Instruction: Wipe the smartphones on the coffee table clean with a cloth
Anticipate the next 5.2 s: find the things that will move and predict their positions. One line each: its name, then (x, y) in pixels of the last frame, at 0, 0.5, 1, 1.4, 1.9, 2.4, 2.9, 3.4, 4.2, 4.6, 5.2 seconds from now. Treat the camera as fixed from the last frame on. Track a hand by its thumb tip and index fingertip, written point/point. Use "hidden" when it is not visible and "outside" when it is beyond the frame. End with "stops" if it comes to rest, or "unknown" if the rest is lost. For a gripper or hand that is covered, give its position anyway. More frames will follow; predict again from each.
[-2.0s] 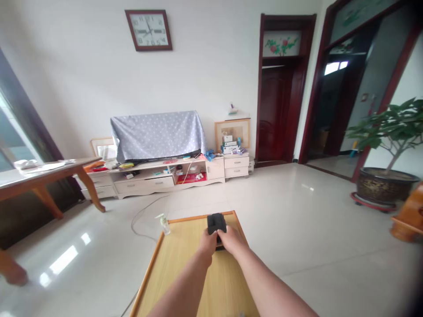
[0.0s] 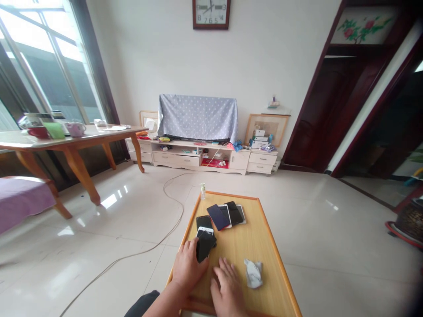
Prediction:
black smartphone with white back label: (204, 246) (202, 241) (202, 241) (202, 241) (202, 241) (202, 241) (202, 236) (199, 245) (227, 278) stops
white smartphone with black screen: (205, 241) (200, 247) (200, 247) (200, 247) (200, 247) (200, 247) (203, 244) (201, 241) (196, 244) stops
glossy black smartphone: (204, 224) (204, 214) (206, 208) (205, 207) (203, 207) (203, 209) (201, 211) stops
white-framed smartphone: (225, 216) (225, 216) (225, 216) (225, 216) (220, 206) (224, 212) stops
slim black smartphone: (233, 213) (233, 213) (233, 213) (231, 209) (219, 199) (221, 202) stops
silver-white smartphone: (241, 214) (241, 214) (241, 214) (241, 214) (230, 201) stops
small light gray cloth: (254, 273) (254, 273) (254, 273) (254, 273) (254, 273) (254, 273) (252, 266) (246, 272) (245, 270) (249, 274) (249, 275)
left hand: (203, 258)/(198, 240) (207, 220)/(200, 216) (209, 210)/(204, 207) (209, 217)/(203, 210) (209, 216)/(204, 209) (207, 214)/(202, 208) (204, 240)/(195, 228) (201, 260)/(193, 245) (227, 307)/(225, 285) (230, 316)/(225, 284) outside/(215, 289)
right hand: (216, 280)/(213, 269) (214, 274)/(213, 268) (224, 256)/(222, 249) (235, 215)/(239, 210) (224, 201)/(228, 200) (226, 218)/(232, 211) (247, 257)/(249, 248) (248, 287)/(247, 267) (255, 295)/(251, 274) (258, 301)/(255, 279) (262, 305)/(256, 301)

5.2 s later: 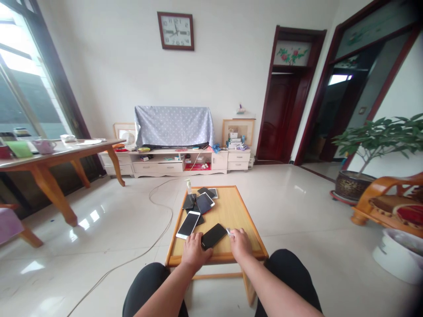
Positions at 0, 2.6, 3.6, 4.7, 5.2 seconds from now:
small light gray cloth: (229, 232) hidden (224, 229) (206, 233) (218, 222)

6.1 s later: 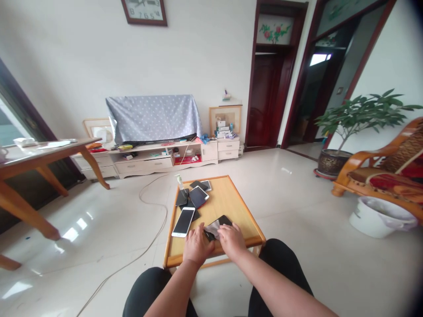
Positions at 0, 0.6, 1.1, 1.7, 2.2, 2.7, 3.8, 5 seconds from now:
small light gray cloth: (213, 229) (219, 226) (216, 228) (215, 228) (222, 224) (227, 222) (215, 228) (206, 227)
right hand: (221, 234)/(217, 235) (227, 225)/(225, 227) (216, 236)/(210, 232) (215, 234)/(212, 236) (217, 233)/(215, 226) (223, 228)/(221, 223) (214, 234)/(209, 230) (206, 232)/(200, 229)

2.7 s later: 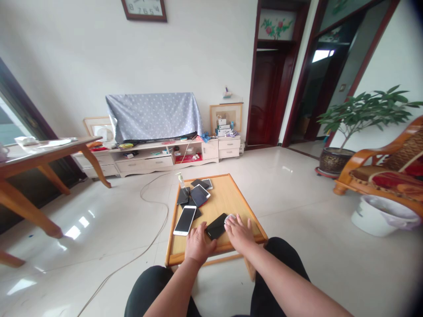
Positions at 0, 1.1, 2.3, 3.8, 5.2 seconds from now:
small light gray cloth: (229, 220) (217, 227) (208, 226) (223, 224) (211, 233)
left hand: (213, 242)/(206, 224) (210, 240)/(204, 223) (210, 239)/(204, 224) (204, 228)/(208, 233) (205, 243)/(199, 227)
right hand: (225, 226)/(223, 222) (216, 233)/(211, 228) (208, 231)/(202, 227) (227, 226)/(223, 225) (211, 238)/(207, 232)

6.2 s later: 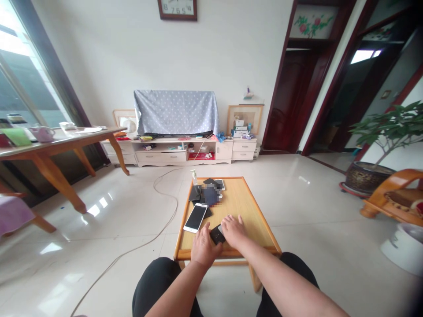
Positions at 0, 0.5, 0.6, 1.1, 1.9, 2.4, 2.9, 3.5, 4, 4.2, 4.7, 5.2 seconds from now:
black smartphone with white back label: (220, 232) (222, 231) (223, 232) (226, 231) (224, 233) (225, 232) (230, 223) (225, 229) (227, 230) (224, 228) (223, 228) (221, 226)
small light gray cloth: (224, 225) (232, 228) (229, 231) (219, 237) (228, 233) (215, 235) (237, 226) (243, 234) (228, 234) (235, 221) (220, 226) (216, 224)
left hand: (218, 244)/(209, 224) (217, 243)/(211, 226) (217, 244)/(211, 226) (215, 244)/(210, 227) (217, 246)/(213, 229) (214, 246)/(212, 231) (214, 248)/(215, 231) (232, 241)/(224, 226) (222, 241)/(215, 225) (222, 241)/(214, 223) (216, 239)/(212, 222) (217, 238)/(211, 221)
right hand: (222, 223)/(219, 223) (230, 236)/(227, 227) (229, 242)/(225, 233) (216, 244)/(211, 237) (227, 239)/(223, 234) (215, 241)/(208, 237) (238, 229)/(238, 224) (244, 234)/(239, 231) (229, 240)/(223, 235) (233, 229)/(230, 222) (221, 230)/(216, 225) (216, 227)/(211, 224)

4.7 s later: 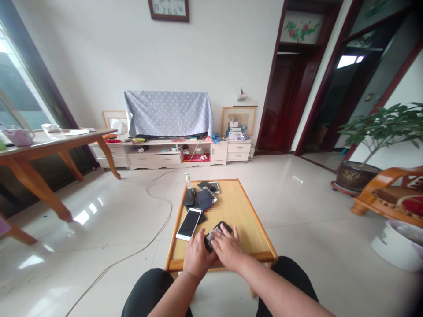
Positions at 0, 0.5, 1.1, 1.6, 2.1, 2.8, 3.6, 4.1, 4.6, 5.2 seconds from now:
small light gray cloth: (214, 234) (210, 232) (226, 227) (209, 234) (228, 228) (222, 239) (208, 236) (218, 224) (224, 229) (217, 240)
right hand: (215, 239)/(210, 233) (209, 235)/(204, 232) (225, 233)/(224, 226) (208, 239)/(203, 234) (230, 232)/(227, 228) (223, 246)/(217, 239) (206, 242)/(200, 237) (216, 228)/(214, 223) (224, 234)/(223, 227) (219, 247)/(214, 239)

